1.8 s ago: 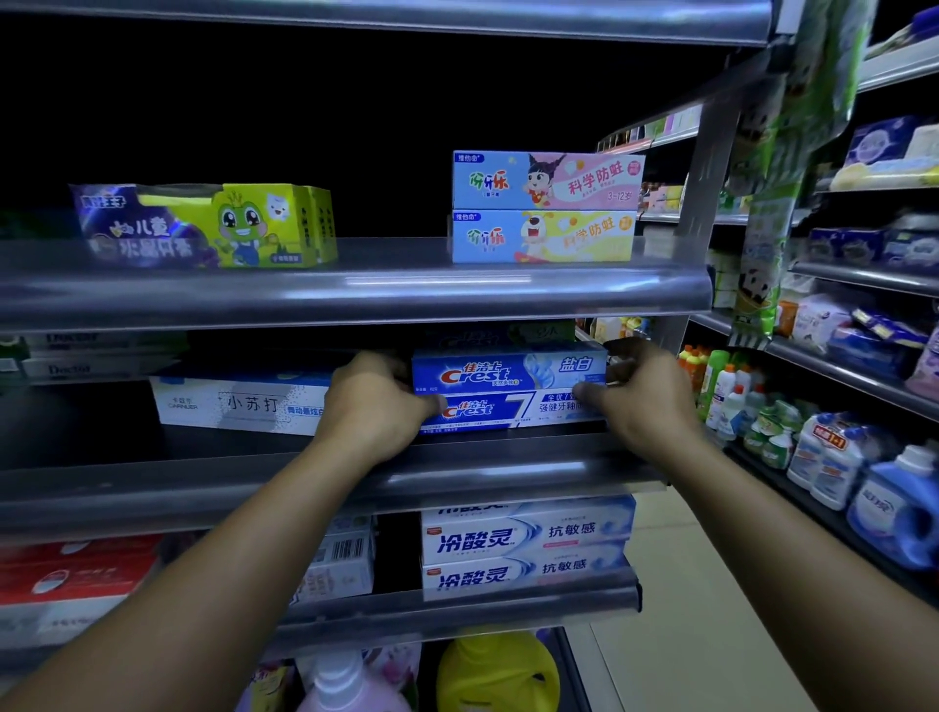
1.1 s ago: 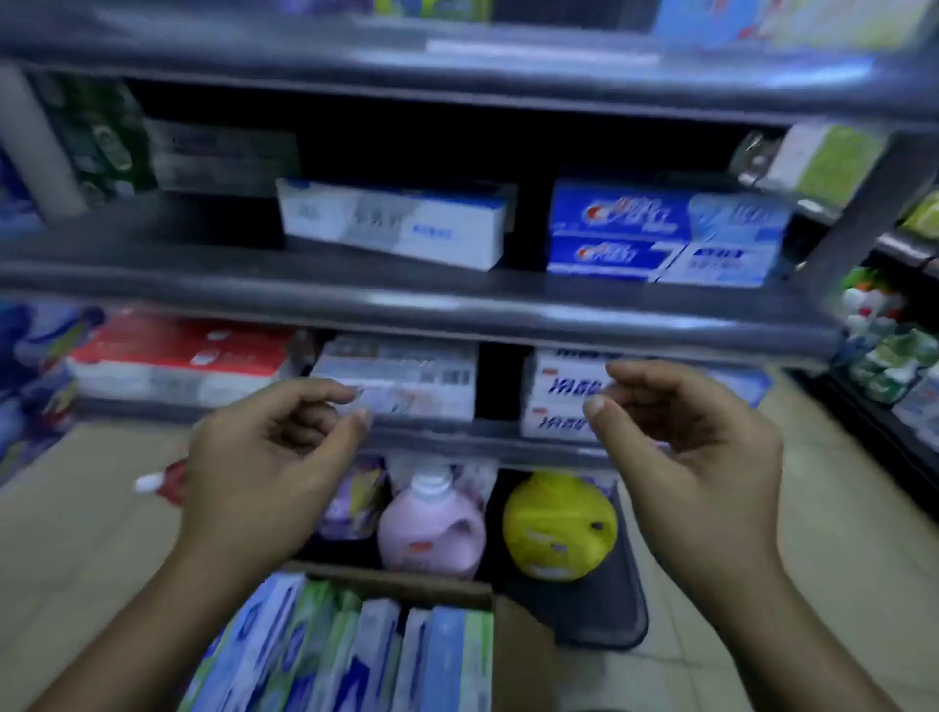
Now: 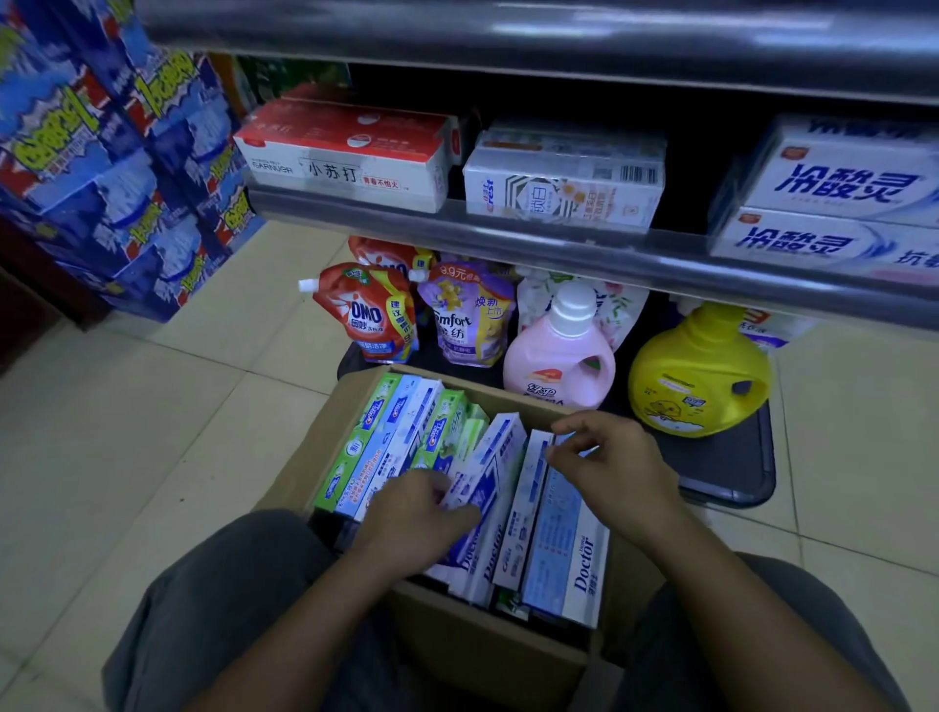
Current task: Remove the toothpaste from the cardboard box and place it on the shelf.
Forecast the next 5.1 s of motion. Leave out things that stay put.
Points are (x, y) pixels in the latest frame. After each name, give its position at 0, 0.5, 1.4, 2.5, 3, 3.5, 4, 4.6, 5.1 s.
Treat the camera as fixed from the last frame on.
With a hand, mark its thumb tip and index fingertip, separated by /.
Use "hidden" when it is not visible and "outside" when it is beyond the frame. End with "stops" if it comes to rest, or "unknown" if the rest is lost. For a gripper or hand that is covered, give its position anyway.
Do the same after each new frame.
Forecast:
blue and white Crest 7 toothpaste box: (478, 487) (504, 481) (554, 405) (886, 104) outside outside outside stops
green and blue Crest herbal toothpaste box: (439, 437) (439, 437) (436, 463) (504, 278) (723, 140) (693, 191) (884, 35) outside outside
left hand: (474, 510)/(456, 522) (451, 508)/(469, 493) (416, 538)/(435, 482) (554, 185)/(606, 117) outside outside outside outside outside
right hand: (545, 445)/(548, 430) (555, 421)/(554, 419) (616, 377)/(624, 373) outside outside outside (930, 170)/outside outside outside

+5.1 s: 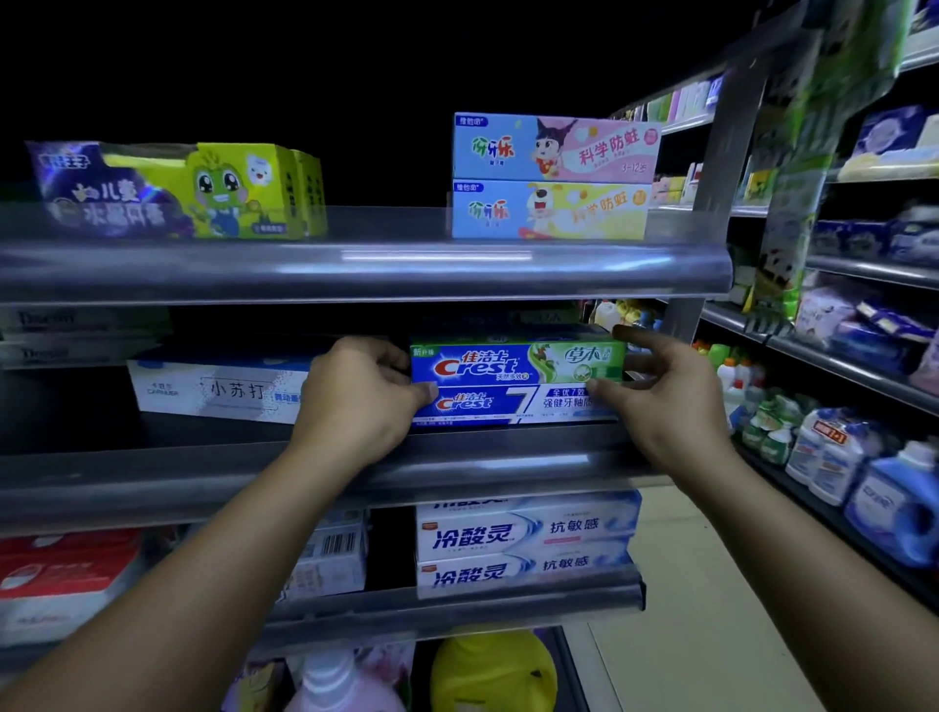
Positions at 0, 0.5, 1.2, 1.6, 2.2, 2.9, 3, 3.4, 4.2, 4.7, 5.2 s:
blue and white Crest 7 toothpaste box: outside outside outside outside outside outside outside outside outside (367, 531) (526, 400)
green and blue Crest herbal toothpaste box: outside outside outside outside outside outside outside outside outside outside (426, 568)
left hand: (437, 382)/(410, 372) (326, 460)/(315, 427) outside outside outside outside outside outside outside (105, 636)/(84, 591) (391, 466)/(395, 413)
right hand: (586, 380)/(614, 327) (621, 406)/(641, 370) outside outside outside outside outside outside outside (484, 488)/(470, 490) (641, 378)/(650, 364)

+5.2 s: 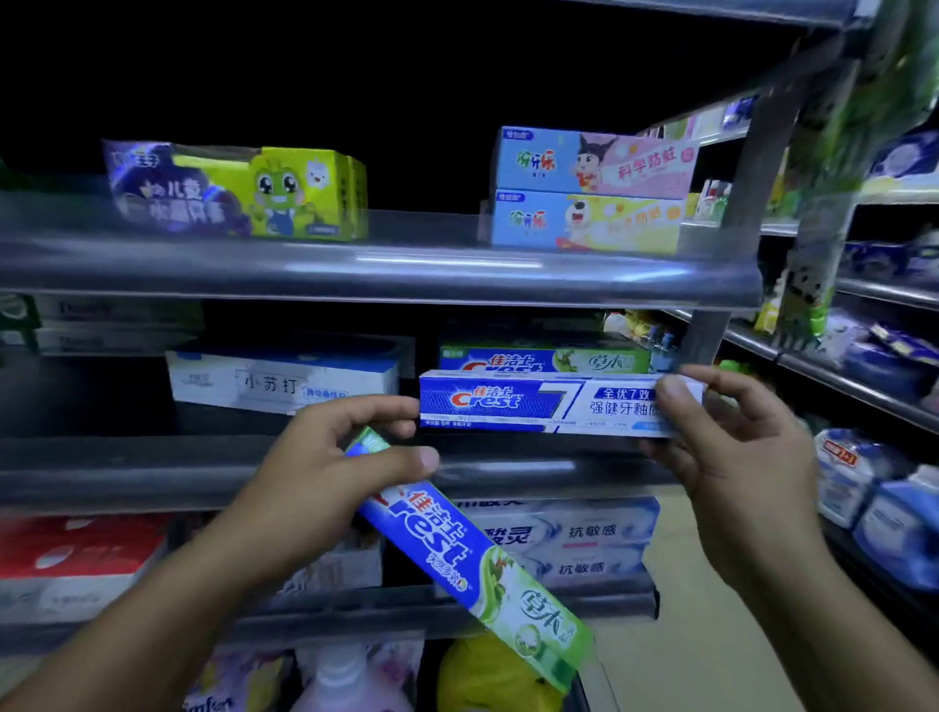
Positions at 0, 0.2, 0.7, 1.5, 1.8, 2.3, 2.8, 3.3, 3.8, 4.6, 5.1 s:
blue and white Crest 7 toothpaste box: (558, 404) (556, 394) (548, 415) (542, 415) stops
green and blue Crest herbal toothpaste box: (469, 558) (497, 529) (489, 527) (561, 403) (557, 373) (552, 378) hidden hidden hidden hidden hidden
left hand: (430, 461)/(431, 411) (464, 439)/(459, 402) (453, 439)/(447, 420) (474, 389)/(467, 343) (482, 370)/(446, 329) (474, 395)/(448, 370) (296, 680)/(286, 625) outside outside outside outside
right hand: (674, 386)/(679, 374) (656, 373)/(666, 362) (626, 397)/(637, 382) (659, 413)/(676, 389) (624, 368)/(656, 339) (610, 391)/(658, 348) (611, 543)/(622, 505) outside outside outside outside

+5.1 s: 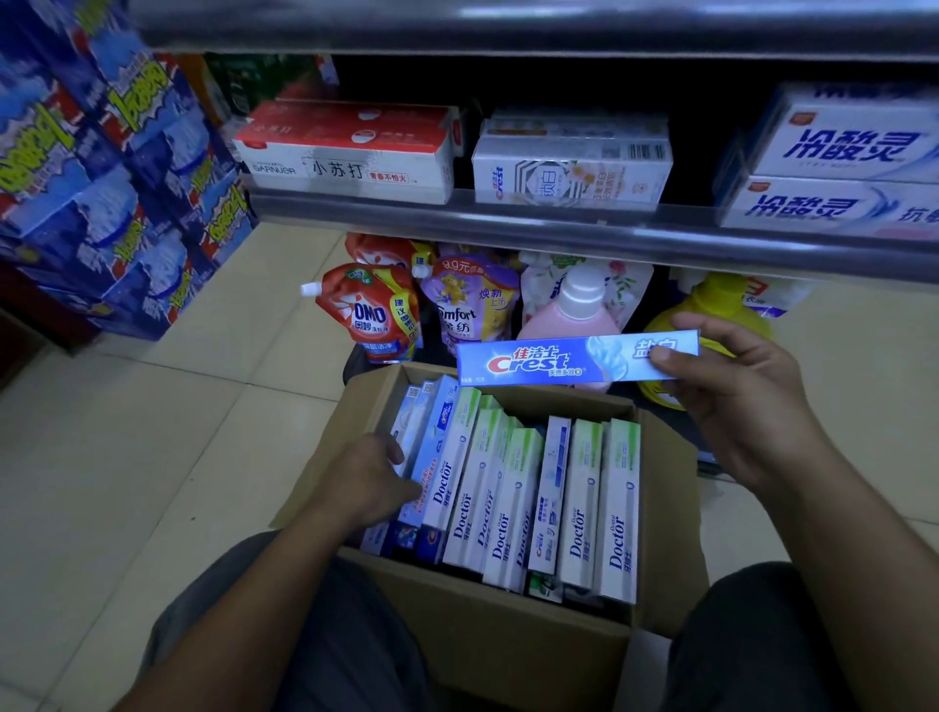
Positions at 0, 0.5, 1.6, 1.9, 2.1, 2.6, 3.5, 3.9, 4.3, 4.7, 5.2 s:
blue Crest salt-white toothpaste box: (577, 360) (581, 320) outside outside outside outside outside hidden hidden hidden hidden
blue Crest salt-white toothpaste box: (427, 449) (383, 391) outside outside outside outside hidden hidden hidden hidden hidden
left hand: (417, 489)/(397, 464) (365, 383)/(349, 399) outside outside outside outside unknown
right hand: (659, 357)/(665, 318) (674, 327)/(682, 286) outside outside outside outside unknown

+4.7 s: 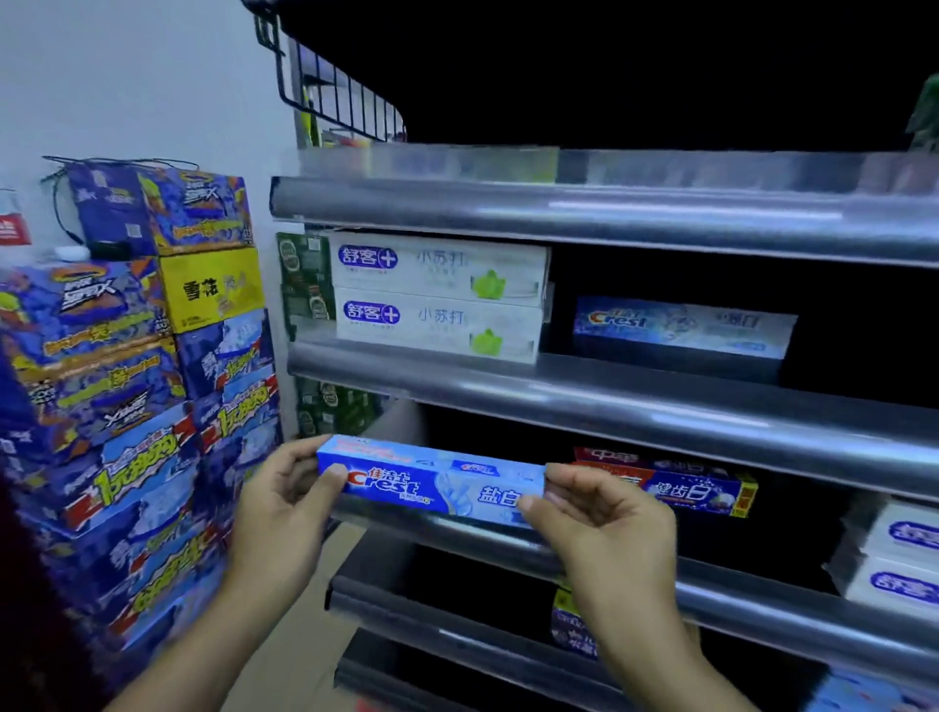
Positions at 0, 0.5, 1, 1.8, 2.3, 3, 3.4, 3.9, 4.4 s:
left hand: (336, 465)/(339, 446) (361, 444)/(356, 440) (345, 641)/(338, 622) outside outside outside outside outside outside
right hand: (517, 504)/(542, 474) (500, 474)/(498, 466) (566, 646)/(559, 632) outside outside outside outside outside outside

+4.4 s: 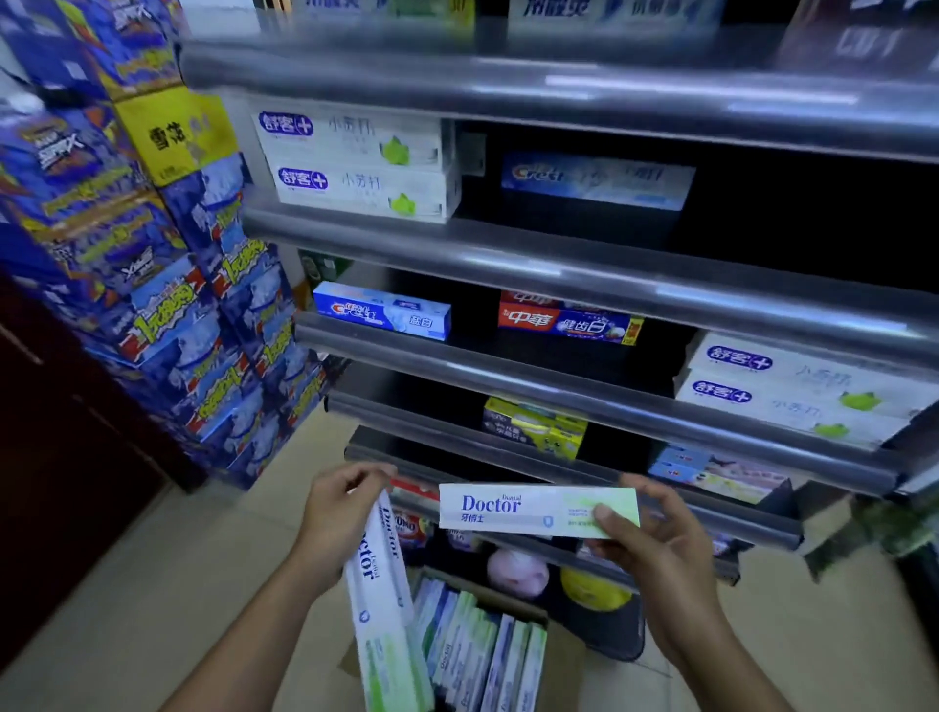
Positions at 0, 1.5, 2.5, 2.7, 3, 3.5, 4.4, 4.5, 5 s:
white and green Doctor toothpaste box: (538, 509) (398, 455) (395, 468) (395, 468) (397, 464) (397, 452) hidden hidden hidden
white and green Doctor toothpaste box: (387, 605) (365, 488) (404, 428) (403, 421) (409, 413) (408, 398) hidden hidden hidden
white and green Doctor toothpaste box: hidden hidden hidden hidden hidden hidden (457, 630) (455, 635) (467, 605)
left hand: (385, 476)/(398, 483) (361, 438)/(356, 442) (351, 440)/(352, 430) (359, 436)/(351, 420) (365, 439)/(361, 432) (364, 421)/(352, 406) (448, 677)/(438, 662) (443, 668)/(429, 666) (432, 640)/(442, 638)
right hand: (599, 516)/(616, 483) (425, 461)/(437, 447) (421, 472)/(443, 449) (422, 458)/(444, 434) (434, 452)/(449, 439) (442, 444)/(451, 445) (476, 594)/(482, 590) (473, 601)/(482, 595) (481, 590)/(482, 593)

